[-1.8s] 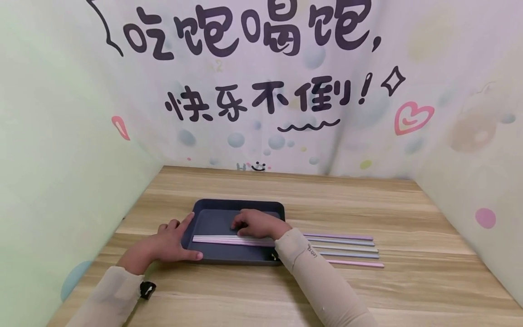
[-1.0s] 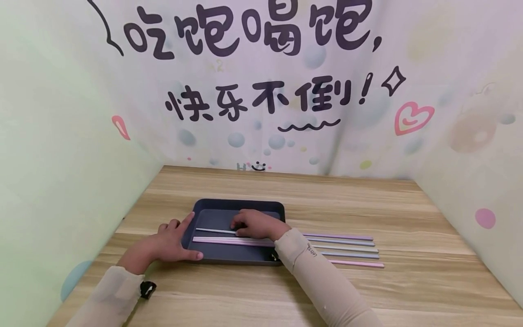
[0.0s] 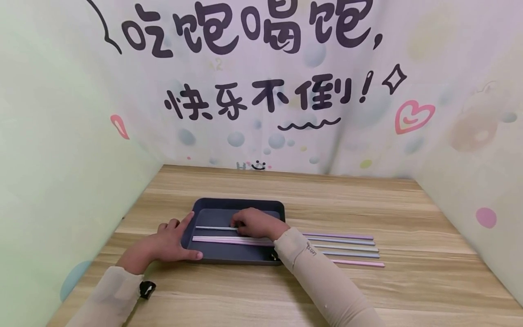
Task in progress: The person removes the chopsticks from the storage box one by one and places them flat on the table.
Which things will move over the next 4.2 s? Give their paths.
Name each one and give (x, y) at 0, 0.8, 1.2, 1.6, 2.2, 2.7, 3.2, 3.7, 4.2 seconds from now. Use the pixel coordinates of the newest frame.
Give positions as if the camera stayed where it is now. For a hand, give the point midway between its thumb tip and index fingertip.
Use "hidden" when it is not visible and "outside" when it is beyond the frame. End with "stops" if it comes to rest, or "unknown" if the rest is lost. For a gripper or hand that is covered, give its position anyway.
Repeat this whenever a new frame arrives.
pale green chopstick: (238, 229) (238, 217) (243, 210) (266, 208) (311, 215) (329, 226) stops
right hand: (234, 229) (236, 216) (244, 210) (267, 210) (310, 216) (327, 226) stops

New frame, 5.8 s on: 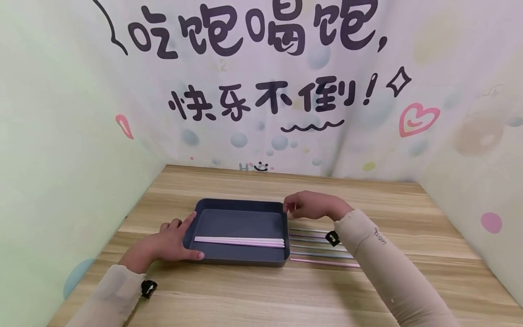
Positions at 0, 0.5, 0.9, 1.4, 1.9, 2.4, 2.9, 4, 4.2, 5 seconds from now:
cream white chopstick: (239, 239) (239, 239) (239, 239) (239, 239) (239, 239) (239, 239) (241, 236) (239, 230) (239, 228) (244, 216)
right hand: (288, 215) (264, 218) (249, 217) (238, 226) (235, 236) (236, 237) (236, 236) (238, 230) (238, 228) (240, 217)

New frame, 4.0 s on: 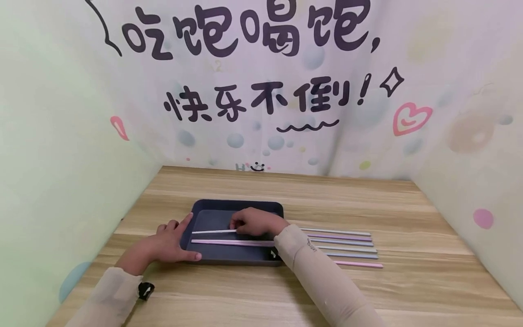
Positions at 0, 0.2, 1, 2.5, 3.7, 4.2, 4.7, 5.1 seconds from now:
cream white chopstick: (236, 231) (236, 228) (241, 217) (305, 218) (326, 222) (327, 229) stops
right hand: (235, 231) (235, 228) (237, 218) (301, 218) (321, 221) (320, 223) (325, 227) (325, 226)

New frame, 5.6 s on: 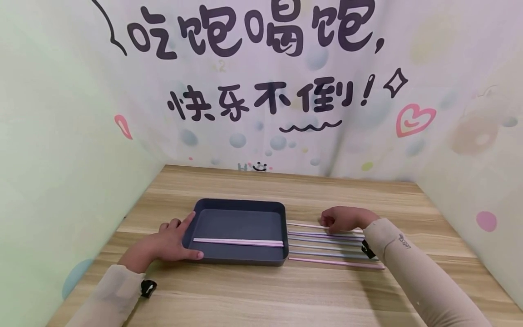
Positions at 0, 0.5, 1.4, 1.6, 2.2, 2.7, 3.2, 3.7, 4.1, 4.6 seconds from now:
right hand: (327, 230) (326, 229) (303, 217) (294, 215) (262, 215) (246, 220) (238, 233) stops

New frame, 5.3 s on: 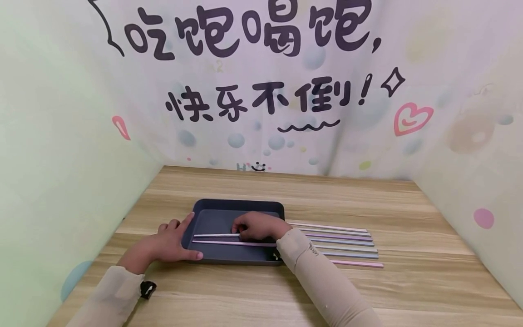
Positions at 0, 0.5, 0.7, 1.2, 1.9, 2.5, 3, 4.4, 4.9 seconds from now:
pale pink chopstick: (239, 234) (238, 226) (239, 223) (240, 214) (267, 205) (309, 212) (326, 216) (325, 221) (325, 223)
right hand: (237, 235) (237, 227) (237, 224) (239, 215) (266, 205) (309, 213) (328, 217) (322, 220) (323, 221)

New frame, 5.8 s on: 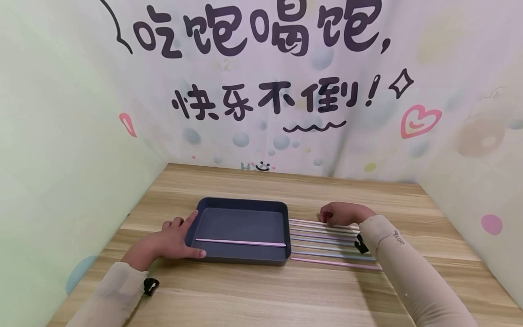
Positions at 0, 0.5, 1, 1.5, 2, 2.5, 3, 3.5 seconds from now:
right hand: (326, 223) (321, 217) (304, 217) (276, 227) (253, 226) (242, 232) (239, 243) (240, 241)

